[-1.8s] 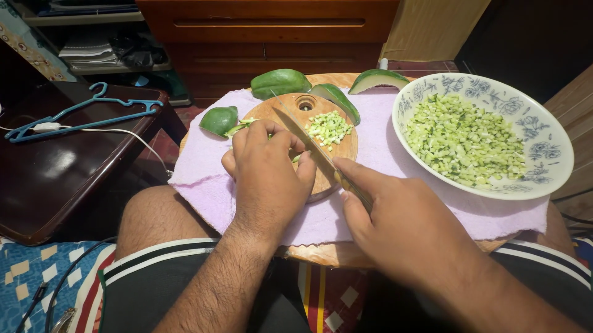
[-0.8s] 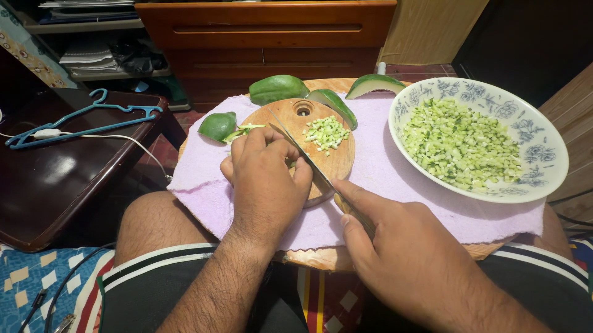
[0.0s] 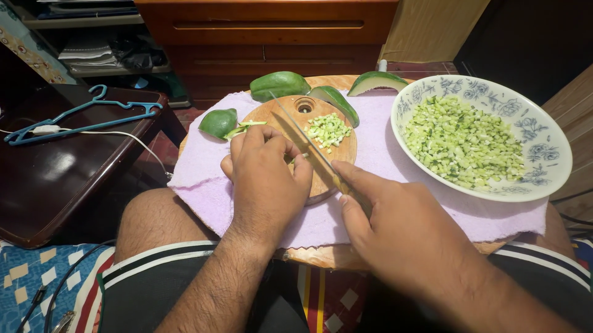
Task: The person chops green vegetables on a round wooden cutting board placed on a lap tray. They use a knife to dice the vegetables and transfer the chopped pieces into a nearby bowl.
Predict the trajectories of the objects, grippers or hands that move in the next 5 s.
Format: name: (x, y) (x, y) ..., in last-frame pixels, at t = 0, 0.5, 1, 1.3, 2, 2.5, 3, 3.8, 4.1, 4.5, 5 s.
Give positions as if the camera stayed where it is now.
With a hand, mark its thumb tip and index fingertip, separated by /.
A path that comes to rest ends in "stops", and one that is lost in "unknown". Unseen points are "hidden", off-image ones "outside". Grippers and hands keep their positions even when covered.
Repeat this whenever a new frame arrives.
right hand: (348, 206)/(339, 171) (342, 219)/(331, 178) (348, 221)/(336, 183) (344, 200)/(334, 162) (343, 214)/(332, 177) (341, 219)/(330, 177) (353, 215)/(345, 182) (341, 211)/(331, 173) (338, 213)/(328, 174) (340, 215)/(330, 176) (343, 214)/(337, 180)

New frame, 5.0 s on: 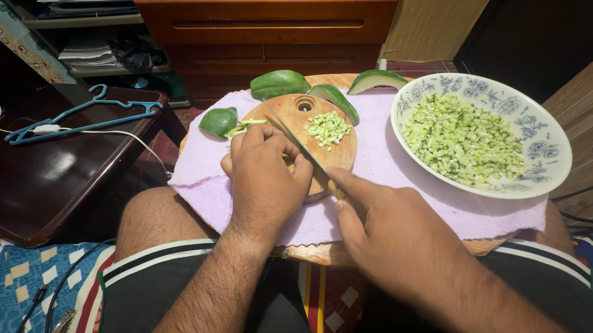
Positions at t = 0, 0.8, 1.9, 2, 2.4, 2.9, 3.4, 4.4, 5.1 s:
kitchen knife with wooden handle: (318, 162) (323, 152) (320, 162) (327, 153) (331, 149) (330, 150) (339, 144) (329, 171) (329, 171)
left hand: (302, 162)/(294, 162) (303, 162)/(296, 163) (303, 162)/(297, 168) (304, 156)/(299, 160) (298, 125)/(289, 126) (308, 148)/(323, 141) (247, 124)/(245, 119) (302, 158)/(298, 153) (306, 155)/(299, 155)
right hand: (344, 212)/(338, 179) (343, 193)/(340, 159) (341, 208)/(333, 171) (356, 203)/(350, 170) (367, 203)/(354, 165) (357, 201)/(345, 157) (364, 194)/(356, 154) (366, 219)/(354, 191) (367, 219)/(353, 188)

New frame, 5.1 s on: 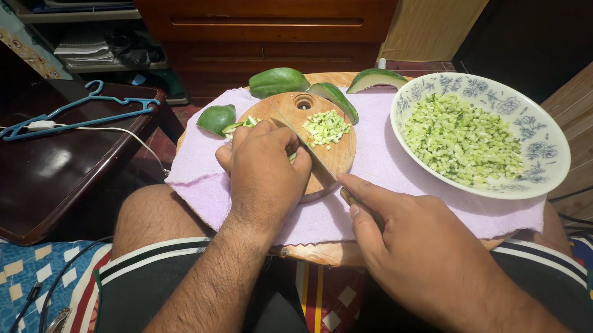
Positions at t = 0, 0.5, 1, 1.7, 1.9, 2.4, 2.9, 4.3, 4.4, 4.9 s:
kitchen knife with wooden handle: (325, 169) (328, 169) (319, 154) (321, 164) (321, 165) (318, 163) (319, 149) stops
right hand: (363, 217)/(350, 186) (361, 213)/(346, 184) (349, 193)/(336, 162) (355, 209)/(338, 178) (355, 210)/(339, 179) (350, 209)/(338, 179) (342, 185)/(330, 155) (337, 185)/(323, 159) (335, 183)/(323, 156) (345, 190)/(331, 161)

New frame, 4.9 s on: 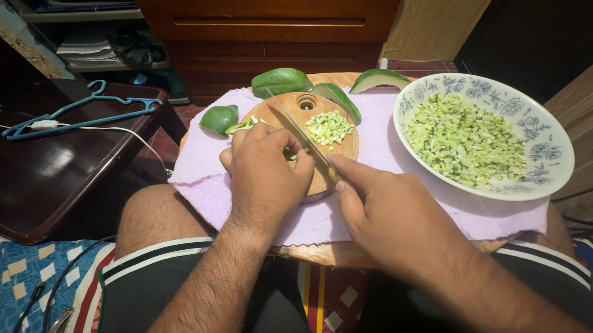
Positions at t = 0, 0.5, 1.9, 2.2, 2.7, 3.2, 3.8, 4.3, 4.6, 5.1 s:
right hand: (347, 191)/(334, 163) (339, 200)/(330, 172) (341, 180)/(330, 150) (335, 192)/(323, 163) (334, 194)/(323, 165) (340, 182)/(329, 155) (338, 175)/(332, 146) (338, 196)/(325, 168) (337, 198)/(324, 169) (338, 176)/(330, 150)

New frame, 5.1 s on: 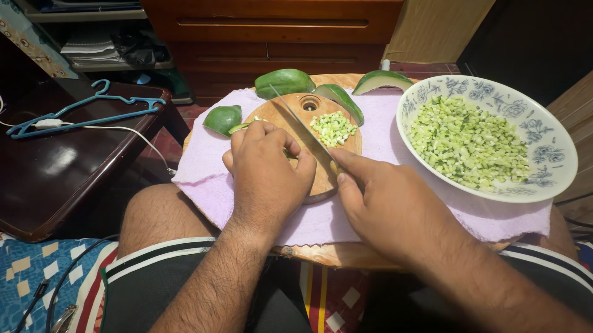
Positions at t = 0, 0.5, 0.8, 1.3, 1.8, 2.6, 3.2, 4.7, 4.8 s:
kitchen knife with wooden handle: (321, 148) (325, 142) (314, 154) (311, 155) (314, 159) (327, 151) (323, 165) (314, 155) (313, 156)
right hand: (340, 177)/(332, 151) (343, 172)/(338, 143) (336, 188)/(324, 158) (337, 192)/(324, 166) (338, 197)/(327, 168) (345, 177)/(347, 156) (350, 206)/(341, 180) (334, 191)/(324, 160) (338, 193)/(328, 166)

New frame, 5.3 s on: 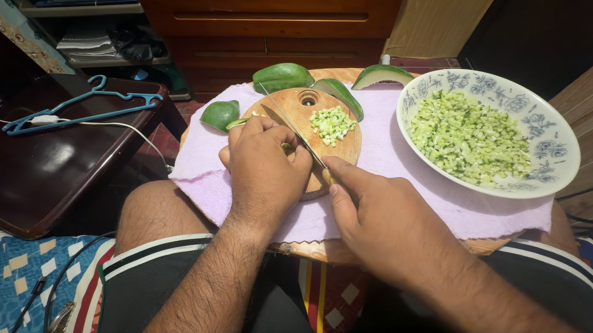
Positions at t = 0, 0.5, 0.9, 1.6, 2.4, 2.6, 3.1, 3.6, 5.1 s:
kitchen knife with wooden handle: (312, 153) (319, 142) (318, 140) (308, 148) (320, 140) (321, 143) (328, 140) (340, 133) (338, 139)
bunch of green vegetable strips: (262, 140) (261, 139) (262, 139) (262, 138) (251, 140) (248, 141) (248, 141) (248, 141) (256, 138)
left hand: (302, 150)/(295, 149) (303, 149)/(296, 151) (302, 150)/(295, 149) (300, 150)/(294, 152) (302, 145)/(299, 148) (307, 139)/(303, 141) (313, 149)/(324, 138) (237, 104)/(245, 85) (300, 147)/(297, 149)
right hand: (333, 192)/(327, 163) (335, 173)/(329, 148) (339, 177)/(331, 150) (330, 185)/(323, 156) (339, 173)/(334, 146) (337, 174)/(333, 145) (352, 180)/(343, 145) (364, 179)/(358, 143) (360, 185)/(356, 161)

